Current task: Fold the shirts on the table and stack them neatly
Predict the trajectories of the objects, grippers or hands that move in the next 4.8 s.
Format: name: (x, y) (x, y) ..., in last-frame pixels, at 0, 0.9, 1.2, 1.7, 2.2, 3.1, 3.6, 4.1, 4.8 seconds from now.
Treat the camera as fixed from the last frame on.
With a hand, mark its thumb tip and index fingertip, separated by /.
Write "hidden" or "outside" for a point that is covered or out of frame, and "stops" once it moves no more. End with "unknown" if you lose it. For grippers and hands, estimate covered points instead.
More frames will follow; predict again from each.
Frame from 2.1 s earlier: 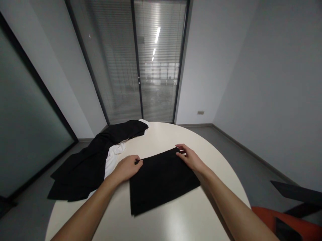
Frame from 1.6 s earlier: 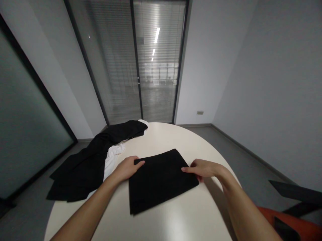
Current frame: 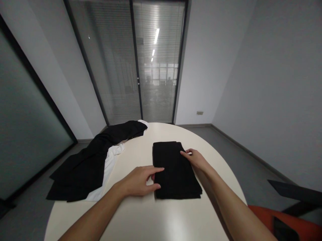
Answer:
folded plain black shirt: (174, 169) (176, 159) (178, 159) (178, 157) (178, 157) (178, 157) (178, 157) (178, 159) (181, 155)
left hand: (159, 186)/(165, 170) (159, 173)/(163, 171) (161, 175)/(158, 172) (161, 174)/(159, 171) (167, 172)/(162, 166) (162, 170)/(165, 156) (159, 175)/(167, 170) (156, 175)/(169, 169) (158, 171)/(163, 159)
right hand: (180, 150)/(184, 155) (182, 149)/(186, 155) (185, 148)/(193, 151) (169, 176)/(166, 165) (170, 165)/(170, 165) (172, 165)/(171, 163) (181, 177)/(174, 173) (181, 151)/(184, 154) (189, 145)/(193, 148)

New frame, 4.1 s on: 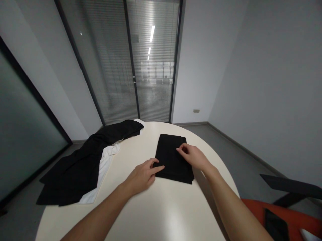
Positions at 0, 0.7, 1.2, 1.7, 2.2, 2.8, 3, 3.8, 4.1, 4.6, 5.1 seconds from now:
folded plain black shirt: (173, 157) (178, 152) (188, 141) (191, 138) (193, 136) stops
black Nike T-shirt: (86, 161) (86, 161) (86, 161) (86, 161) (86, 161) (86, 161) (86, 161) (83, 160) (85, 158) (103, 163) (114, 163)
left hand: (152, 174)/(165, 168) (153, 169)/(159, 158) (153, 170)/(158, 159) (153, 170)/(158, 160) (153, 171)/(158, 162) (142, 158)/(143, 151) (123, 153)/(119, 145) (108, 151)/(99, 149) (112, 147)/(104, 138) (139, 158)/(142, 151) (116, 151)/(116, 144)
right hand: (177, 149)/(179, 152) (185, 143)/(189, 146) (193, 133)/(196, 134) (178, 141)/(181, 134) (185, 142)/(181, 138) (183, 145)/(180, 138) (180, 147)/(176, 144) (175, 150)/(172, 148) stops

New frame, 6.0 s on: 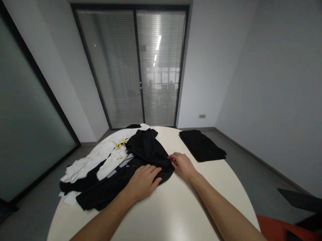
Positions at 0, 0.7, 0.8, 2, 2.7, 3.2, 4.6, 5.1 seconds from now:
black Nike T-shirt: (135, 169) (146, 171) (146, 171) (148, 171) (151, 178) (152, 177) (160, 169) (160, 167)
left hand: (160, 179)/(162, 170) (168, 194)/(171, 187) (167, 198)/(171, 186) (166, 187)/(173, 187) (186, 233)/(185, 227) (182, 235)/(179, 222) (170, 196)/(175, 190) (166, 191)/(170, 189)
right hand: (173, 161)/(168, 160) (177, 164)/(176, 163) (180, 163)/(177, 161) (183, 162)/(179, 160) (187, 163)/(185, 160) (183, 162)/(184, 160) (192, 157)/(192, 154) (188, 156)/(187, 155)

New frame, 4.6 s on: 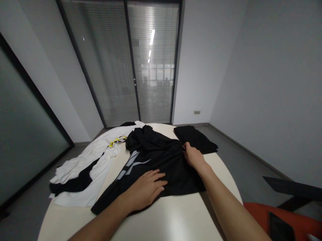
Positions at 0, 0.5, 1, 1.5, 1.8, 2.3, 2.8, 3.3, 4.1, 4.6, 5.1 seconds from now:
black Nike T-shirt: (153, 165) (154, 163) (154, 162) (154, 160) (153, 159) (155, 160) (156, 170) (158, 175) (153, 178) (151, 179) (156, 181)
left hand: (163, 190)/(168, 184) (160, 186)/(164, 183) (159, 184)/(160, 185) (159, 176)/(160, 177) (151, 176)/(156, 171) (156, 173)/(155, 176) (168, 222)/(173, 219) (136, 165)/(137, 154) (119, 158)/(118, 159) (117, 158)/(118, 150) (154, 178)/(158, 164)
right hand: (185, 152)/(186, 148) (182, 151)/(181, 150) (172, 153)/(174, 154) (171, 177)/(170, 174) (172, 163)/(170, 163) (180, 167)/(181, 168) (174, 160)/(179, 162) (176, 165)/(181, 163) (167, 176)/(164, 159) (164, 162)/(163, 156) (165, 159)/(164, 151)

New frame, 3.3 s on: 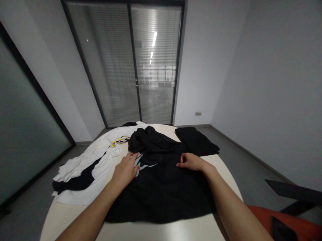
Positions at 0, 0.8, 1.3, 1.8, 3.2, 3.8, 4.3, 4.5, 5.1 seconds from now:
black Nike T-shirt: (159, 175) (154, 179) (152, 180) (157, 182) (153, 180) (158, 180) stops
left hand: (137, 165)/(139, 154) (121, 158)/(120, 159) (119, 157)/(120, 150) (156, 179)/(159, 165) (151, 157)/(148, 149) (151, 156)/(148, 148) (151, 156)/(149, 149) (150, 155)/(149, 149) (153, 157)/(151, 148)
right hand: (178, 166)/(183, 164) (169, 177)/(166, 160) (165, 162)/(165, 157) (167, 160)/(166, 152) (162, 144)/(163, 142) (179, 137)/(184, 131) (180, 131)/(189, 127) (178, 146)/(183, 136) (197, 127)/(205, 126)

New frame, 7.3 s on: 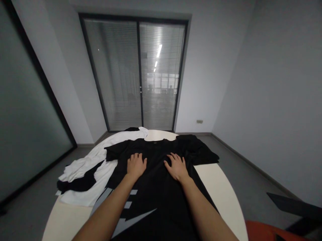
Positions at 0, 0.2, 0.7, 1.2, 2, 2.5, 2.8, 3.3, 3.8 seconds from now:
right hand: (165, 162)/(167, 155) (166, 161)/(169, 155) (160, 153)/(168, 151) (162, 154)/(167, 150) (192, 150)/(197, 145) (196, 147)/(198, 143) (194, 148)/(200, 148) (200, 145)/(204, 141) (196, 145)/(205, 141)

